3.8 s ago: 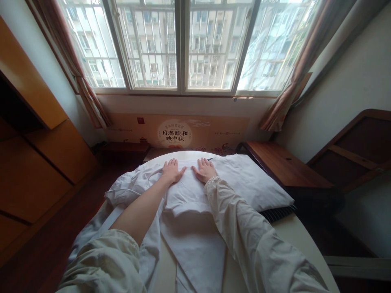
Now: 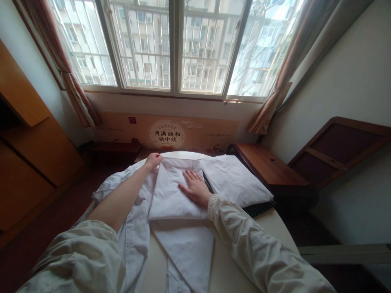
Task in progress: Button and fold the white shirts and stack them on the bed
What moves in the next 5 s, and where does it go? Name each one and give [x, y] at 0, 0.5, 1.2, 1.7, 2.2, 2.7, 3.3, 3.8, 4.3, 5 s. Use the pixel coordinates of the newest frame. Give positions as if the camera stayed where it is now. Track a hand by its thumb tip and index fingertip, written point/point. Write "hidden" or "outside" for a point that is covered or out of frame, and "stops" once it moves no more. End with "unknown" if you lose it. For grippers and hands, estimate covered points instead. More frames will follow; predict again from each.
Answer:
folded white shirt: [179, 191] [178, 192] [179, 192] [180, 194] [180, 194] [180, 194] [180, 194] [181, 194] [193, 176] [237, 181]
left hand: [162, 158]/[161, 161] [168, 159]/[163, 160] [162, 156]/[162, 153] [172, 172]/[167, 164] [184, 194]/[182, 177] [177, 218]/[178, 193] [176, 201]/[172, 188] [169, 187]/[165, 185] [177, 167]/[174, 168] [218, 176]/[212, 177]
right hand: [179, 185]/[183, 173] [179, 185]/[183, 172] [179, 185]/[183, 173] [184, 191]/[189, 177] [183, 175]/[181, 167] [181, 181]/[184, 171] [198, 205]/[200, 189] [195, 182]/[199, 184] [206, 161]/[204, 157] [246, 171]/[246, 166]

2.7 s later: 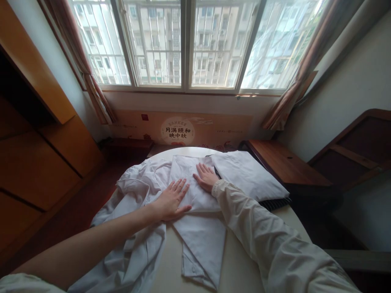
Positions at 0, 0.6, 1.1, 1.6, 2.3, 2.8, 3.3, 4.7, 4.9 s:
folded white shirt: [193, 186] [193, 186] [195, 186] [207, 169] [250, 177] [248, 177] [246, 169] [240, 177] [240, 177]
white long-sleeved shirt: [136, 202] [136, 202] [136, 202] [136, 202] [136, 202] [136, 202] [136, 202] [133, 219] [132, 217]
folded black striped garment: [271, 203] [271, 203] [271, 203] [271, 203] [271, 203] [271, 203] [253, 199] [244, 194] [244, 194]
left hand: [191, 207]/[192, 185] [190, 192]/[186, 180] [183, 179]/[179, 178] [191, 161]/[188, 162] [231, 172]/[224, 172] unknown
right hand: [194, 175]/[196, 166] [210, 197]/[212, 183] [208, 176]/[211, 178] [219, 156]/[217, 153] [260, 168]/[260, 162] [260, 171]/[262, 173] [258, 167]/[261, 165] [197, 187]/[198, 188] [205, 171]/[209, 173]

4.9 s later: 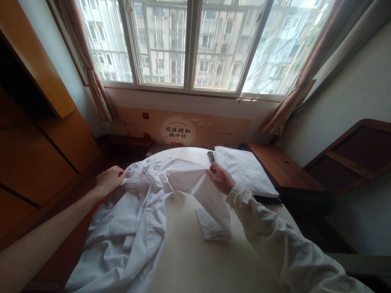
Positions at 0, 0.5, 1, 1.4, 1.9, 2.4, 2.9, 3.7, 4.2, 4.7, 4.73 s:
white long-sleeved shirt: [134, 214] [159, 201] [168, 207] [173, 206] [182, 204] [185, 204] stops
left hand: [128, 173]/[125, 176] [150, 153]/[149, 157] [164, 168]/[157, 164] [163, 166]/[159, 165] [170, 156]/[165, 155] [186, 163]/[176, 159] [185, 167]/[187, 164] [187, 166]/[186, 166] stops
right hand: [208, 171]/[210, 173] [255, 136]/[258, 136] [234, 169]/[236, 162] [251, 153]/[248, 153] [244, 159]/[241, 154] [191, 166]/[193, 161] [194, 168]/[191, 163] [200, 159]/[200, 160] [189, 165]/[195, 161] [188, 167]/[187, 164] [189, 167]/[187, 164]

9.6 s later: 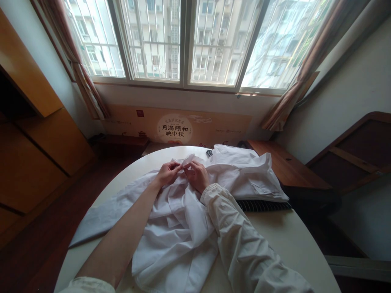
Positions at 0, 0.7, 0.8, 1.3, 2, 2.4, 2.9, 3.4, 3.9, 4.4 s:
left hand: [185, 167]/[184, 167] [184, 167]/[182, 164] [183, 166]/[181, 163] [185, 172]/[178, 173] [177, 169]/[178, 169] [184, 179]/[181, 179] [184, 180]/[180, 182] [178, 164]/[178, 167] [188, 166]/[184, 167] [189, 171]/[184, 169]
right hand: [185, 169]/[184, 169] [185, 167]/[185, 168] [185, 168]/[186, 168] [193, 169]/[193, 166] [196, 168]/[197, 169] [194, 175]/[192, 174] [188, 169]/[189, 171] [186, 166]/[185, 165] stops

